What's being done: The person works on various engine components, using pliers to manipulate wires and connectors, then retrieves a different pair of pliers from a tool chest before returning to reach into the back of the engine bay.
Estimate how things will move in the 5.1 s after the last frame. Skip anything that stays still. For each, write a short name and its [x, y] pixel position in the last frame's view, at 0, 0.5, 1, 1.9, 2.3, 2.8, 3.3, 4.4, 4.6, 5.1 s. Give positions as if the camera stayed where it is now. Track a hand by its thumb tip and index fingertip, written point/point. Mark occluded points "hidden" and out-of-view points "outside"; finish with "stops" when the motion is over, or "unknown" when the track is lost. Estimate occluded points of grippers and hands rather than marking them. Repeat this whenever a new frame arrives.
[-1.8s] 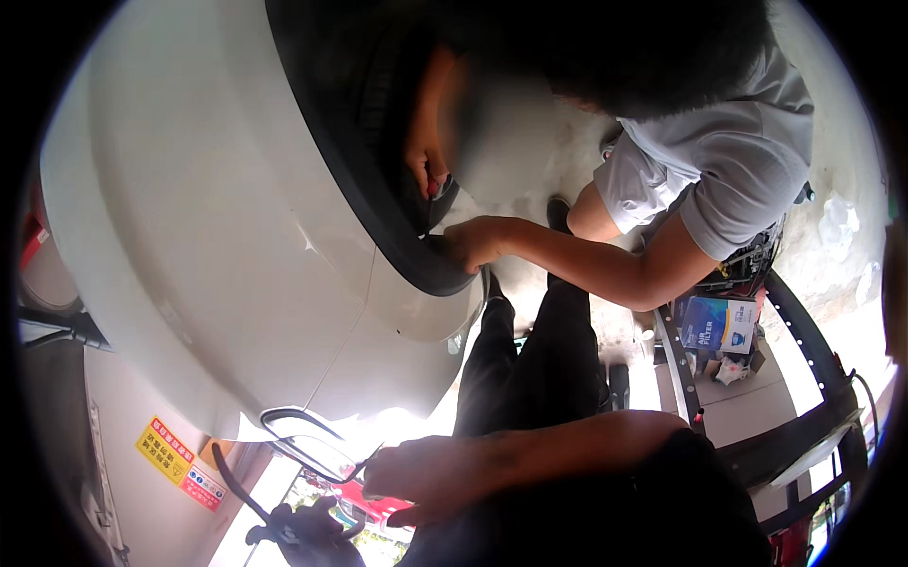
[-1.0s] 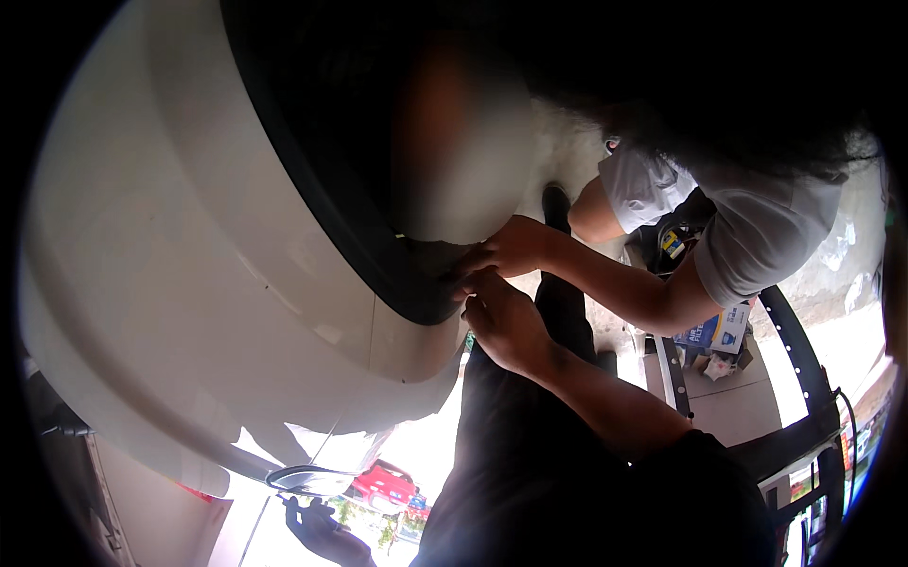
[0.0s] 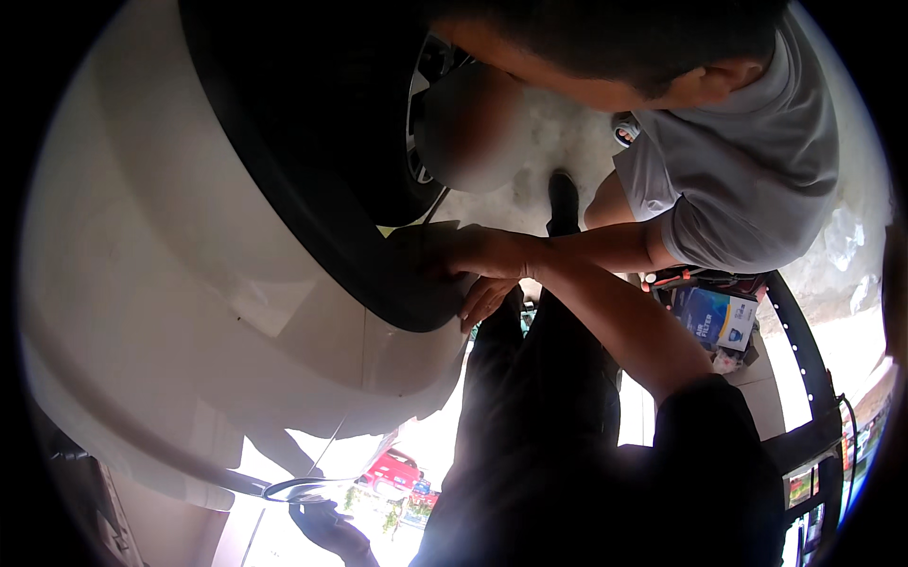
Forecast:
slip-joint pliers with dark red handles: hidden hidden hidden [284, 505] [315, 511] [292, 495] [297, 500] [264, 502] [265, 507] [284, 517]
left hand: [306, 503]/[307, 489] [304, 503]/[300, 487] [313, 504]/[306, 487] [325, 540]/[309, 505] [346, 538]/[334, 510] [325, 523]/[308, 508] [327, 528]/[310, 507] [291, 534]/[277, 515] [297, 539]/[277, 519] [290, 524]/[268, 511]
right hand: [440, 274]/[437, 274] [456, 279]/[437, 269] [472, 295]/[458, 285] [449, 472]/[443, 462] [518, 244]/[503, 234] [418, 211]/[410, 224] [387, 210]/[389, 222] [340, 532]/[317, 510] [317, 517]/[301, 497] [297, 523]/[302, 510]

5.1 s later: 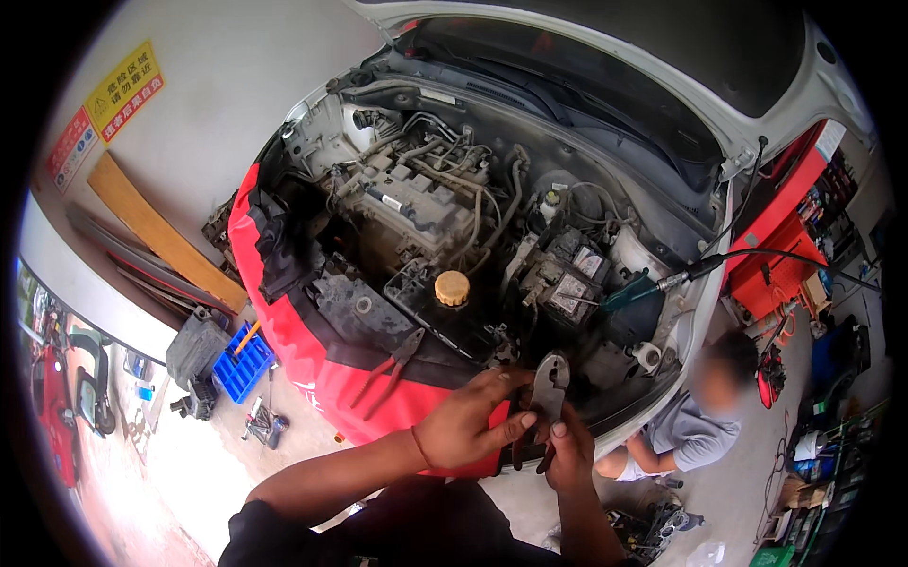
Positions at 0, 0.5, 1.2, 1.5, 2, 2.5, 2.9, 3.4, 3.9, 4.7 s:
slip-joint pliers with dark red handles: [548, 404] [488, 388] [500, 277] [500, 267] [528, 231] [493, 182] [518, 160] [522, 167] hidden hidden
red-handled combination pliers: [389, 370] [391, 370] hidden hidden hidden [331, 302] hidden hidden hidden hidden
left hand: [526, 423]/[527, 378] [393, 349]/[400, 323] [425, 377]/[446, 347] [417, 366]/[440, 330] [351, 277]/[358, 243] [484, 168]/[483, 176] [489, 156]/[489, 157] [494, 155]/[492, 153] stops
right hand: [560, 424]/[544, 427] [480, 435]/[484, 389] [491, 262]/[527, 243] [493, 264]/[515, 245] [514, 242]/[529, 220] [489, 174]/[484, 177] [524, 175]/[521, 177] [522, 173]/[520, 177] [515, 167]/[510, 170] [513, 164]/[508, 166]

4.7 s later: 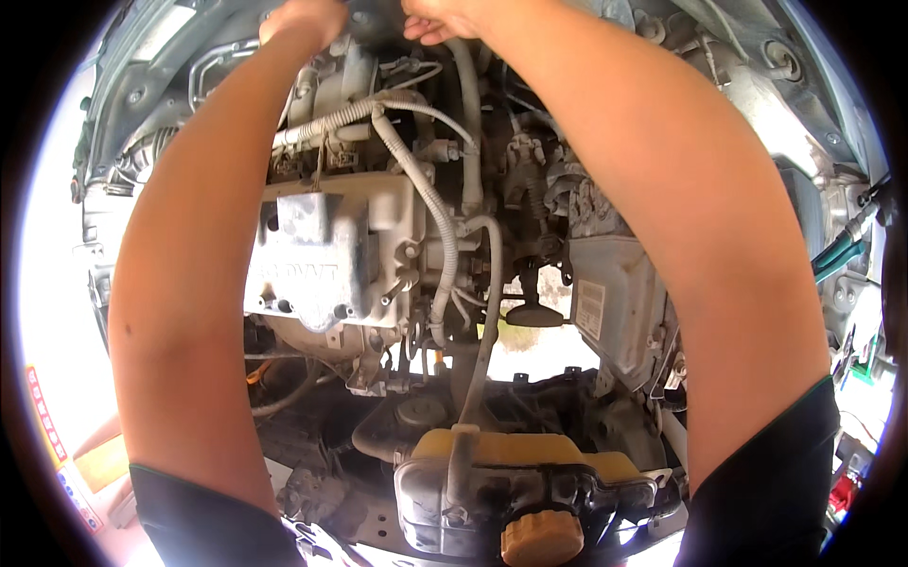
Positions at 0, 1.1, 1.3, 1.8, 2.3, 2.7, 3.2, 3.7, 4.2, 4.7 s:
slip-joint pliers with dark red handles: hidden outside outside outside outside outside outside [413, 0] hidden hidden
left hand: [333, 7]/[324, 9] [342, 3]/[342, 7] [351, 7]/[350, 8] outside/[346, 7] outside outside outside [396, 16]/[373, 2] [387, 20]/[352, 5] [381, 9]/[356, 2]
right hand: [396, 4]/[389, 15] [421, 25]/[421, 10] [422, 22]/[417, 11] [413, 20]/[405, 12] [420, 5]/outside [416, 17]/[427, 3] [414, 19]/outside [418, 10]/[403, 9] [416, 11]/[400, 28] outside/[387, 18]

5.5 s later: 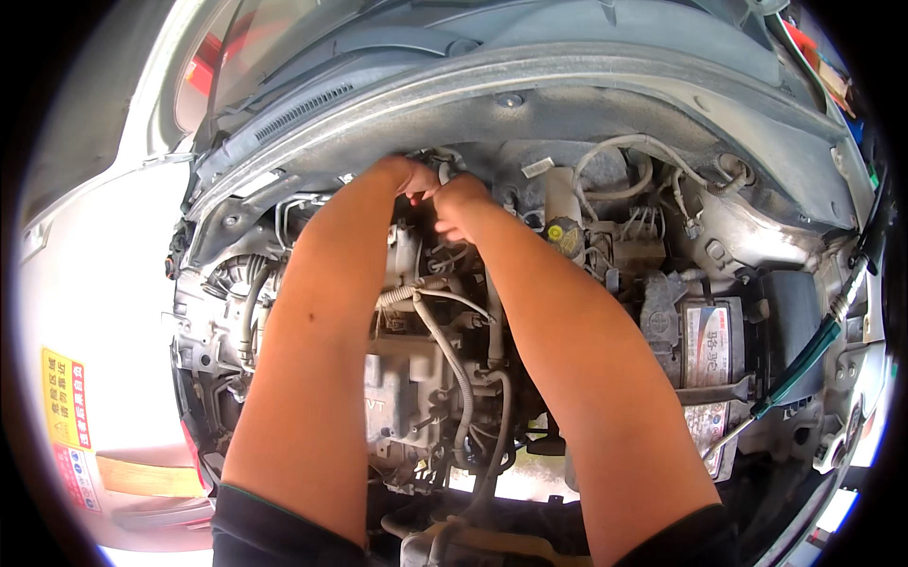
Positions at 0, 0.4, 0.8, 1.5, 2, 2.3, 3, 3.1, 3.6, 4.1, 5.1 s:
slip-joint pliers with dark red handles: hidden hidden hidden [435, 197] [443, 190] [439, 190] [430, 184] [426, 184] [430, 210] [432, 218] [444, 208]
left hand: [427, 208]/[416, 208] [415, 205]/[407, 205] [411, 204]/[401, 206] [428, 205]/[413, 220] [402, 190]/[406, 187] [406, 193]/[409, 196] [405, 177]/[416, 181] [402, 172]/[417, 180] [411, 166]/[439, 175] [401, 163]/[434, 174] [277, 303]/[272, 258]
right hand: [421, 202]/[425, 214] [421, 210]/[427, 219] [429, 227]/[435, 222] [438, 210]/[443, 210] [457, 208]/[457, 196] [439, 212]/[437, 212] [433, 205]/[431, 202] [423, 203]/[424, 203] [369, 198]/[407, 202] [385, 215]/[408, 214] [453, 234]/[473, 198]

